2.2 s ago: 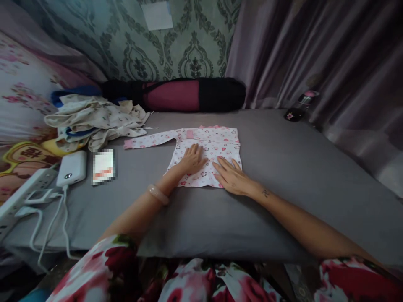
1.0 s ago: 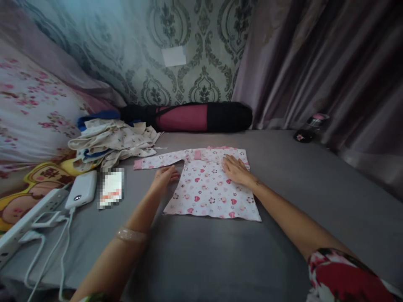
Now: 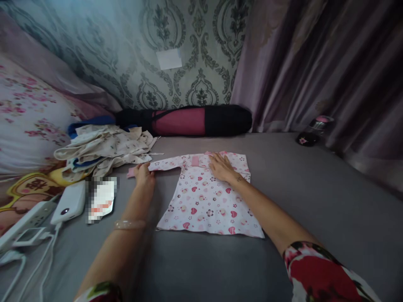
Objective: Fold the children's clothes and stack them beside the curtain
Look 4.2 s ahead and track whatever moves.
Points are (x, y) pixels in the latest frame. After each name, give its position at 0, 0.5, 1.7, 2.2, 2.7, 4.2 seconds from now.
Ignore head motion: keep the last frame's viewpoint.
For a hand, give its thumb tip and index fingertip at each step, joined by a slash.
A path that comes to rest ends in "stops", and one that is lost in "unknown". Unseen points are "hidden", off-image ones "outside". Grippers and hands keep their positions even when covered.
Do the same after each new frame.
left hand: (151, 161)/(143, 160) (145, 161)/(140, 158) (168, 125)/(156, 114) (199, 139)/(192, 130) (193, 156)/(191, 148) (196, 163)/(191, 158)
right hand: (211, 164)/(210, 156) (194, 162)/(190, 160) (178, 161)/(185, 156) (221, 154)/(215, 155) (235, 154)/(223, 152) (236, 161)/(236, 150)

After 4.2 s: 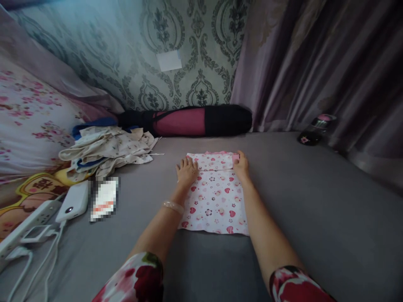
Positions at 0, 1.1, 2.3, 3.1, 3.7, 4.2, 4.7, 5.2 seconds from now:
left hand: (195, 163)/(191, 158) (202, 161)/(198, 155) (204, 164)/(203, 156) (202, 162)/(200, 155) (202, 162)/(200, 157) (199, 161)/(195, 156) (199, 159)/(197, 157) (197, 160)/(197, 159)
right hand: (236, 160)/(236, 150) (220, 163)/(222, 157) (218, 161)/(217, 154) (223, 159)/(225, 152) (224, 161)/(225, 152) (234, 160)/(239, 154) (221, 159)/(225, 152) (217, 160)/(223, 153)

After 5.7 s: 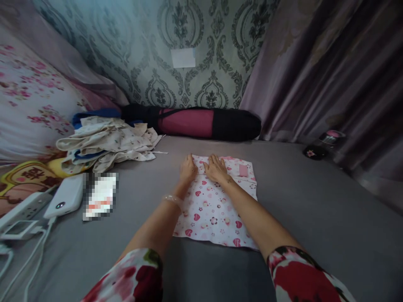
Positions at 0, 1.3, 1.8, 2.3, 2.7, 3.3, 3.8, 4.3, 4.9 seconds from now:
white and pink patterned child's shirt: (219, 200) (219, 200) (219, 200) (219, 200) (221, 203) (219, 189) (217, 179) (219, 173) (219, 172)
left hand: (192, 165)/(193, 154) (201, 163)/(198, 160) (182, 182)/(176, 175) (177, 215)/(173, 197) (175, 237)/(176, 218) (176, 190)/(174, 190) (183, 166)/(183, 169) (189, 156)/(190, 156) (190, 156)/(189, 156)
right hand: (205, 163)/(210, 156) (217, 193)/(216, 181) (251, 212)/(251, 197) (256, 233)/(253, 218) (264, 255)/(252, 234) (262, 208)/(259, 205) (253, 176)/(251, 179) (248, 164)/(250, 166) (246, 162)/(249, 163)

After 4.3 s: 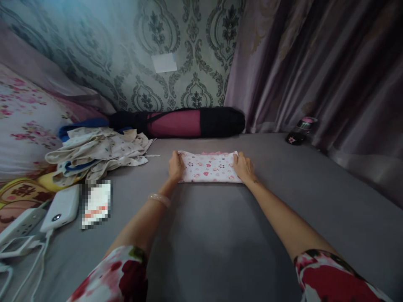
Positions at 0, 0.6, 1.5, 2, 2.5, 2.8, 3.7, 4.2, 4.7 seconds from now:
left hand: (180, 155)/(181, 156) (182, 155)/(181, 156) (204, 161)/(204, 156) (203, 163)/(201, 156) (200, 162)/(191, 157) (197, 165)/(190, 158) (191, 171)/(187, 163) (194, 161)/(191, 155) (196, 164)/(192, 157)
right hand: (235, 156)/(238, 158) (235, 155)/(237, 155) (206, 162)/(204, 155) (207, 163)/(208, 155) (217, 162)/(224, 155) (222, 162)/(228, 155) (226, 164)/(231, 157) (221, 160)/(225, 153) (221, 162)/(224, 155)

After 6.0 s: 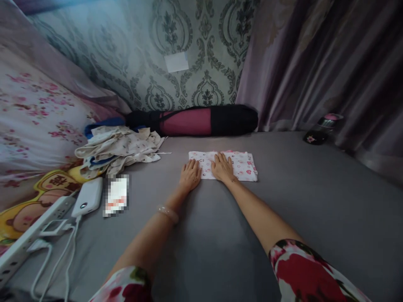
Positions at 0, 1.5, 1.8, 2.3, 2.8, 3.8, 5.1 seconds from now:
left hand: (201, 169)/(200, 162) (182, 169)/(184, 160) (180, 166)/(183, 160) (182, 165)/(184, 160) (195, 170)/(198, 162) (206, 173)/(204, 162) (206, 173)/(203, 163)
right hand: (212, 162)/(215, 155) (191, 161)/(193, 154) (190, 160)/(191, 154) (187, 161)/(188, 155) (199, 164)/(200, 156) (210, 163)/(213, 156) (232, 161)/(236, 155)

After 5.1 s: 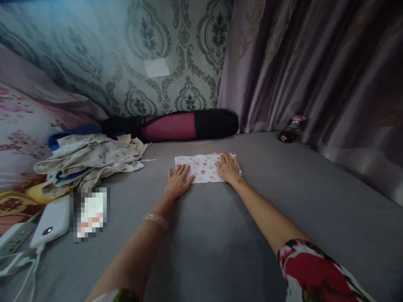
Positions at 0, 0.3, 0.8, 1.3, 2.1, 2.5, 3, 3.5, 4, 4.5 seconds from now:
white and pink patterned child's shirt: (207, 169) (207, 169) (207, 169) (208, 168) (208, 168) (207, 164) (207, 159) (209, 187) (210, 192) (207, 190)
right hand: (218, 162)/(221, 156) (221, 163)/(223, 156) (222, 158)/(225, 158) (218, 159)/(222, 154) (223, 159)/(223, 156) (232, 153)/(228, 151) (241, 152)/(233, 148) (247, 190)/(237, 188) (254, 209)/(235, 204) (219, 184)/(214, 174)

